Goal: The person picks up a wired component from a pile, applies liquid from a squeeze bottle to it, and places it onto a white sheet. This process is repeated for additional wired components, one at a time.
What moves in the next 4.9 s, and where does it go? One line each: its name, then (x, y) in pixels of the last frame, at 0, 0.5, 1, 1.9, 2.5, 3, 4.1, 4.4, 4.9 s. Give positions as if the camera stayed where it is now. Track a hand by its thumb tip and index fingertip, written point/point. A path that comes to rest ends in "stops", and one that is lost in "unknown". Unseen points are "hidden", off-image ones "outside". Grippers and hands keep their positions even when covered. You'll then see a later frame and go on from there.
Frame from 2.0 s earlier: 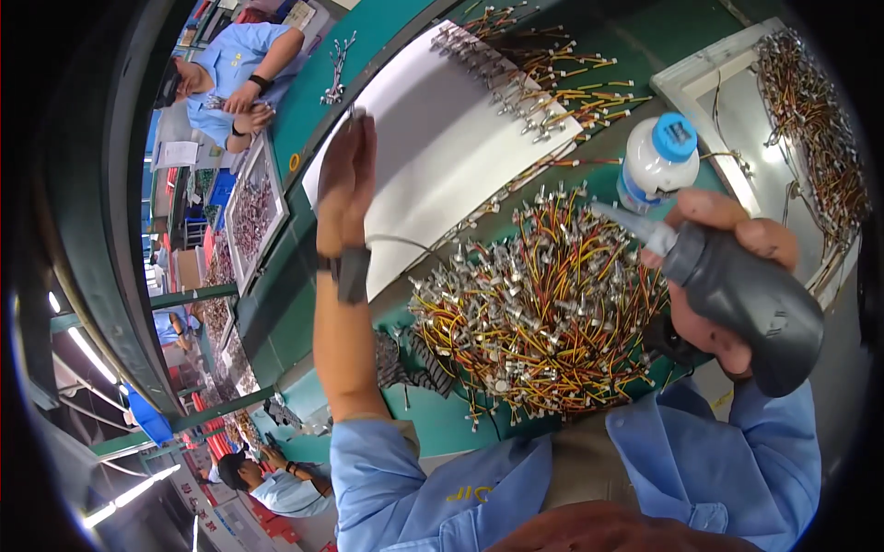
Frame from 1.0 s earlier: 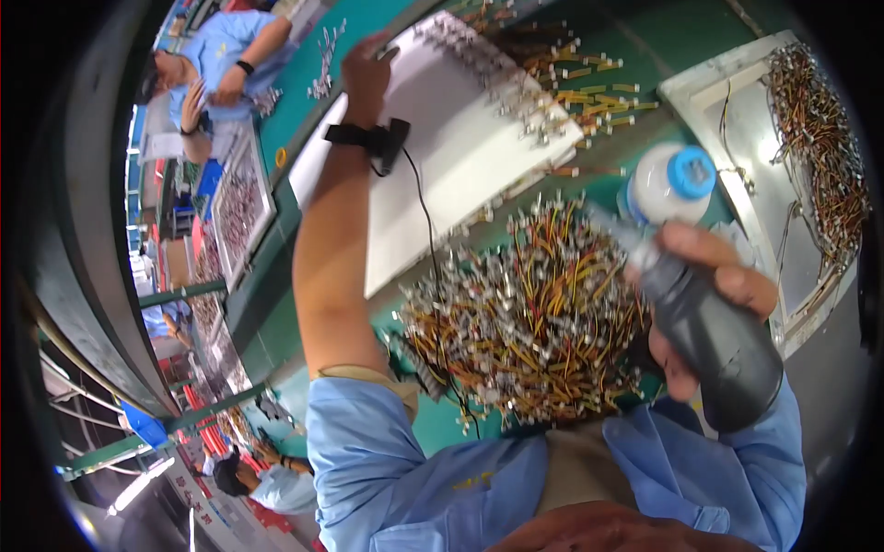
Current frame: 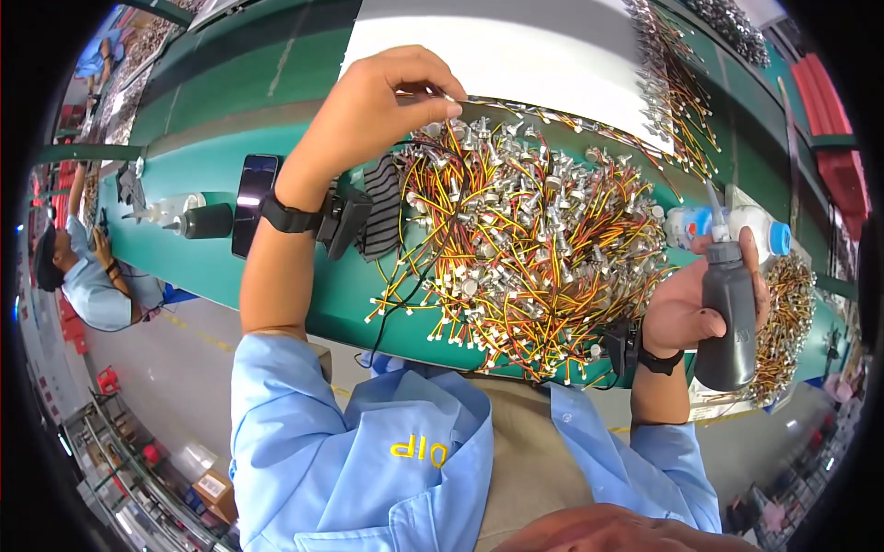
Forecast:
dark gray squeeze bottle: (727, 304) (721, 298) (713, 303) (654, 267) (651, 277) (672, 281) (693, 302) stops
wired metal component: hidden hidden (508, 181) (580, 246) (578, 238) (577, 236) (574, 246) stops
left hand: (448, 114)/(455, 100) (325, 109)/(352, 39) (498, 188)/(508, 170) (568, 254)/(583, 232) (561, 244)/(570, 208) (563, 242)/(571, 205) (560, 250)/(571, 213) stops
right hand: (718, 333)/(761, 277) (716, 326)/(758, 271) (707, 329)/(753, 275) (593, 273)/(667, 223) (585, 259)/(661, 227) (643, 296)/(694, 230) (708, 349)/(691, 244) (708, 345)/(693, 244) (703, 356)/(692, 244)

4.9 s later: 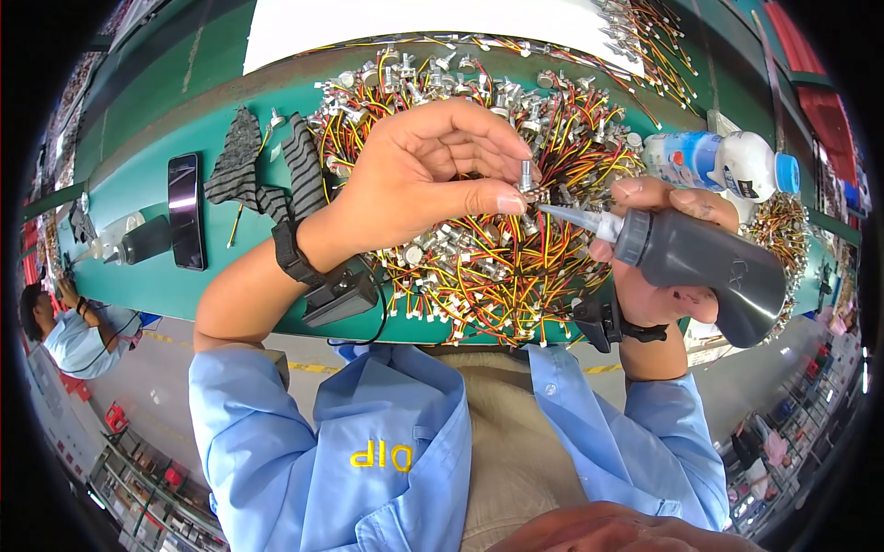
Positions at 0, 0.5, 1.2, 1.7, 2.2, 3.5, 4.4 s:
dark gray squeeze bottle: (693, 264) (697, 261) (696, 264) (699, 260) (770, 347) (768, 324) (759, 310)
wired metal component: (530, 193) (530, 193) (530, 193) (528, 194) (431, 25) (609, 39) hidden
left hand: (511, 200)/(521, 151) (512, 204)/(521, 151) (509, 203)/(518, 149) (506, 205)/(515, 150) (421, 48)/(427, 30) (572, 40)/(575, 26) (550, 66)/(584, 62)
right hand: (712, 329)/(687, 181) (703, 321)/(700, 190) (698, 328)/(699, 194) (715, 312)/(687, 177) (743, 426)/(816, 308) (738, 394)/(798, 275) (737, 369)/(788, 256)

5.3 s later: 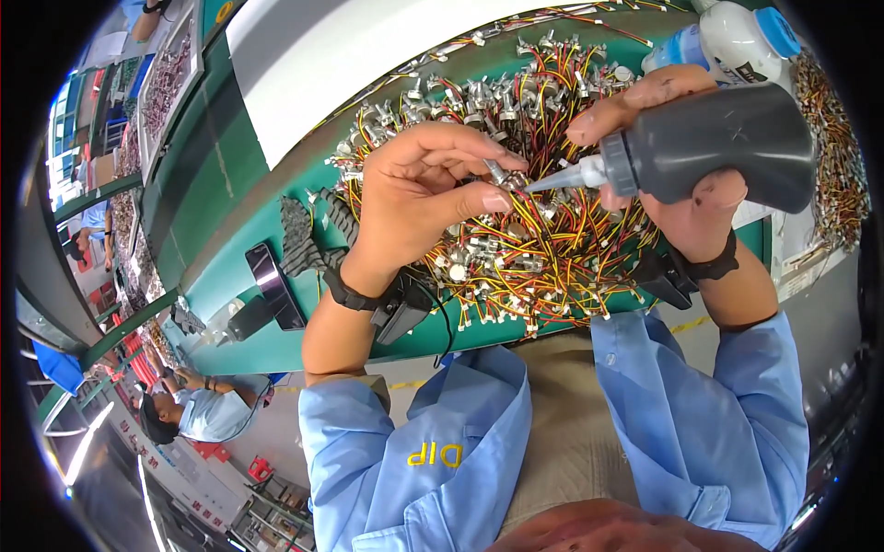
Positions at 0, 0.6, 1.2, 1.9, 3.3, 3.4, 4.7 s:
dark gray squeeze bottle: (702, 146) (694, 162) (697, 162) (698, 160) (851, 275) (852, 276) (837, 218)
wired metal component: (511, 182) (506, 189) (506, 189) (506, 188) (394, 36) (402, 20) hidden
left hand: (496, 199)/(493, 150) (496, 209)/(492, 156) (497, 212)/(491, 157) (496, 212)/(492, 159) (378, 58)/(377, 53) (386, 39)/(386, 35) (521, 49)/(542, 29)
right hand: (738, 192)/(622, 80) (714, 222)/(619, 93) (701, 223)/(630, 94) (705, 220)/(633, 99) unknown

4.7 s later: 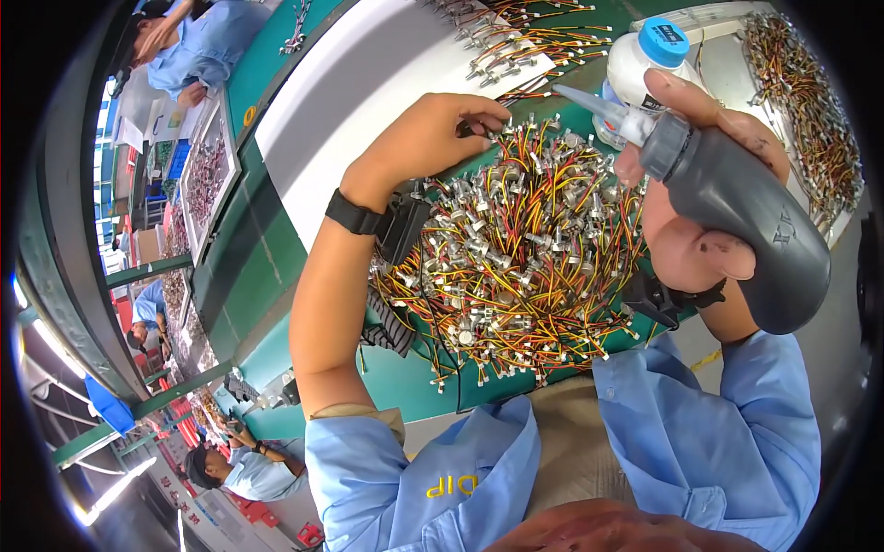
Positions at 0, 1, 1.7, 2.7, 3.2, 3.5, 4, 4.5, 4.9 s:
dark gray squeeze bottle: (735, 207) (727, 211) (679, 182) (600, 219) stops
wired metal component: hidden (492, 173) (475, 237) (479, 248) stops
left hand: (486, 140)/(500, 116) (482, 180)/(493, 160) (459, 250)/(462, 229) (469, 259)/(466, 219) stops
right hand: (736, 307)/(744, 102) (719, 278)/(725, 96) (731, 241)/(655, 96) (591, 280)/(556, 160) (592, 287)/(558, 164) (595, 299)/(562, 176) (587, 298)/(555, 179) (584, 296)/(559, 176) (580, 283)/(561, 170)

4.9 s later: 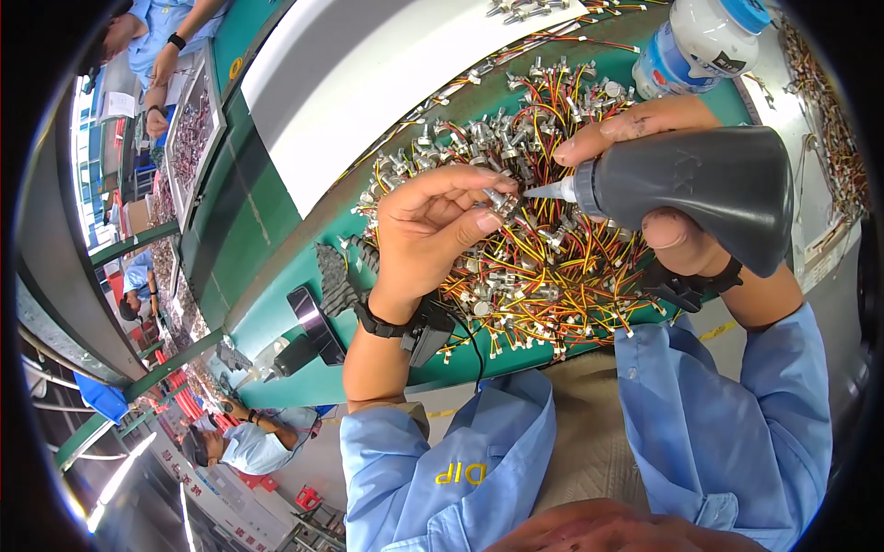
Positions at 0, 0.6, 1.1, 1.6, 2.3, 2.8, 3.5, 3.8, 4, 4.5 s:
dark gray squeeze bottle: (685, 184) (817, 243) (806, 229) (808, 223) (790, 196) (767, 192) (756, 191) (762, 189) (767, 190) (753, 167)
wired metal component: (506, 206) (401, 18) outside hidden hidden hidden hidden hidden hidden hidden
wired metal component: hidden hidden hidden hidden hidden hidden (495, 233) (442, 289) (389, 223) (504, 207)
left hand: (494, 222)/(491, 176) (384, 33)/(392, 27) (476, 3)/(469, 2) (512, 82)/(518, 63) (494, 161)/(512, 131) (517, 253)/(537, 232) (480, 248)/(499, 215) (434, 286)/(446, 245) (382, 230)/(384, 191) (483, 207)/(494, 177)
right hand: (656, 260)/(633, 118) (791, 331)/(811, 123) (765, 329)/(782, 120) (773, 322)/(801, 111) (772, 266)/(776, 84) (759, 261)/(757, 88) (760, 228)/(748, 60) (771, 244)/(750, 62) (768, 256)/(754, 65) (795, 229)/(681, 58)

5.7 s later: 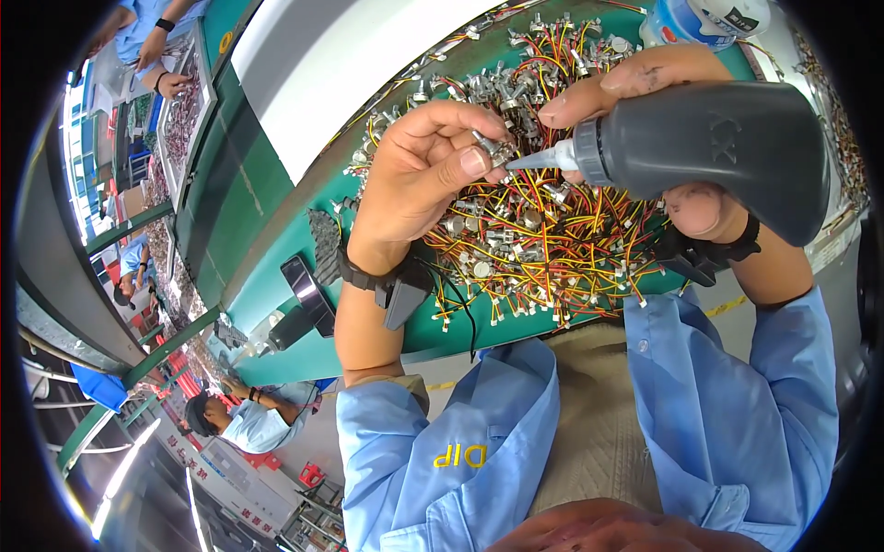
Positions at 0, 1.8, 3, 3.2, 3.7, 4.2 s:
dark gray squeeze bottle: (704, 142) (706, 167) (791, 204) (859, 259) (853, 216) (836, 204)
wired metal component: (499, 153) (497, 157) (455, 161) (335, 46) outside outside
left hand: (478, 155)/(489, 124) (476, 162)/(489, 128) (433, 164)/(439, 132) (326, 67)/(334, 53) outside outside
right hand: (712, 273)/(633, 67) (660, 266)/(638, 81) (728, 304)/(785, 104) unknown

